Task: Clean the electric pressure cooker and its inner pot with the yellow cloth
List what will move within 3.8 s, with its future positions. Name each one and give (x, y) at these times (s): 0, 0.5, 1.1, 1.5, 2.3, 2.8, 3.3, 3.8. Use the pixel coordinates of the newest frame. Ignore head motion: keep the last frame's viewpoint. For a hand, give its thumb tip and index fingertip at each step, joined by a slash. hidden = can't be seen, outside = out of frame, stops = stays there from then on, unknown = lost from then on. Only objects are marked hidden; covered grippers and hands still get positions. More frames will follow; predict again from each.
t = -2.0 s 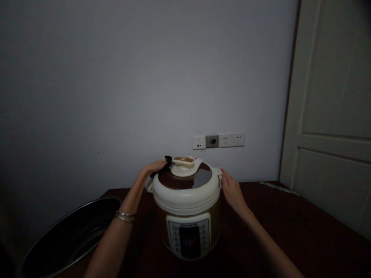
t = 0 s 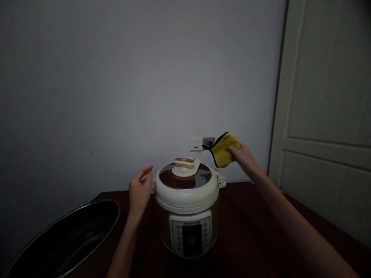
yellow and black cleaning cloth: (223, 150) (196, 156) (197, 156) (196, 175) (198, 173) (200, 172) (190, 180) (163, 132)
right hand: (225, 148)/(222, 146) (194, 160)/(194, 165) (198, 161)/(195, 165) (190, 183)/(188, 181) unknown

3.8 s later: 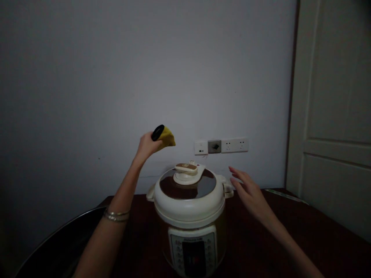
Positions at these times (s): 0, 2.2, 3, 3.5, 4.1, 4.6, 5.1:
yellow and black cleaning cloth: (164, 137) (172, 170) (218, 211) (214, 163) (170, 180) (177, 187) (180, 185)
left hand: (163, 143)/(161, 138) (181, 174)/(182, 176) (199, 197)/(203, 186) (155, 183)/(156, 175) (158, 181)/(162, 178) stops
right hand: (231, 179)/(226, 168) (223, 181)/(222, 174) (241, 218)/(212, 190) (216, 171)/(212, 162) (170, 191)/(168, 183) (181, 197)/(175, 184) (188, 195)/(177, 185)

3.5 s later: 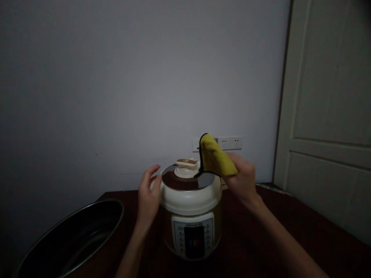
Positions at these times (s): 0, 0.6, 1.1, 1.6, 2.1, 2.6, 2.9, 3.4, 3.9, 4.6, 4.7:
yellow and black cleaning cloth: (214, 157) (171, 174) (179, 180) (182, 178) (207, 156) (203, 174) (201, 159) (207, 163) (209, 151) (183, 161) (184, 163)
left hand: (159, 176)/(160, 168) (159, 176)/(162, 173) stops
right hand: (216, 164)/(212, 157) (172, 184)/(169, 177) (183, 189)/(176, 178) (189, 187)/(178, 178) (209, 161)/(203, 159) (201, 181)/(192, 171) (198, 161)/(196, 164) (202, 163)/(203, 169) (205, 152)/(200, 154) (185, 169)/(175, 163) (188, 172)/(177, 165)

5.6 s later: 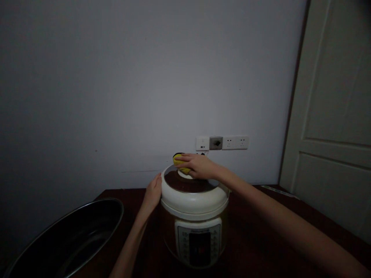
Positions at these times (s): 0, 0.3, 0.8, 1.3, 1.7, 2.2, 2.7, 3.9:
yellow and black cleaning cloth: (181, 163) (192, 158) (192, 158) (192, 158) (201, 142) (193, 154) (218, 172) (183, 154)
left hand: (163, 175)/(167, 172) (163, 175)/(168, 173) (163, 176)/(167, 173) (163, 175)/(168, 172) (163, 175)/(168, 173) (164, 175)/(168, 172) (164, 175)/(169, 173) (183, 155)/(187, 155)
right hand: (189, 171)/(176, 169) (186, 159)/(180, 161) unknown

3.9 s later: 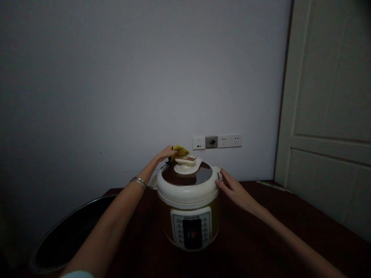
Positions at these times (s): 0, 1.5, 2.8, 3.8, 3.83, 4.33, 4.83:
yellow and black cleaning cloth: (179, 153) (213, 212) (223, 209) outside outside (155, 222) (162, 240)
left hand: (178, 154)/(182, 154) (230, 242)/(233, 218) (145, 186)/(147, 183) outside outside (155, 221)/(156, 214) (168, 242)/(167, 236)
right hand: (217, 181)/(217, 169) (220, 179)/(220, 168) (219, 212)/(216, 207) outside outside outside/(222, 277) (232, 277)/(224, 270)

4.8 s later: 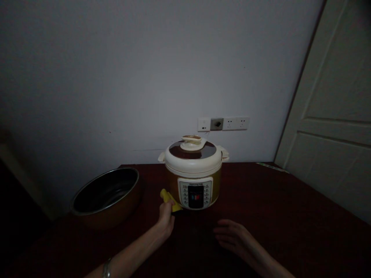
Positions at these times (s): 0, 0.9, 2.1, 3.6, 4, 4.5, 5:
yellow and black cleaning cloth: (170, 202) (202, 215) (220, 231) (192, 217) (198, 217) (202, 216) (201, 216)
right hand: (226, 227)/(219, 223) (223, 222)/(216, 216) (232, 240)/(223, 215) (199, 213)/(198, 212) (206, 211)/(204, 212) stops

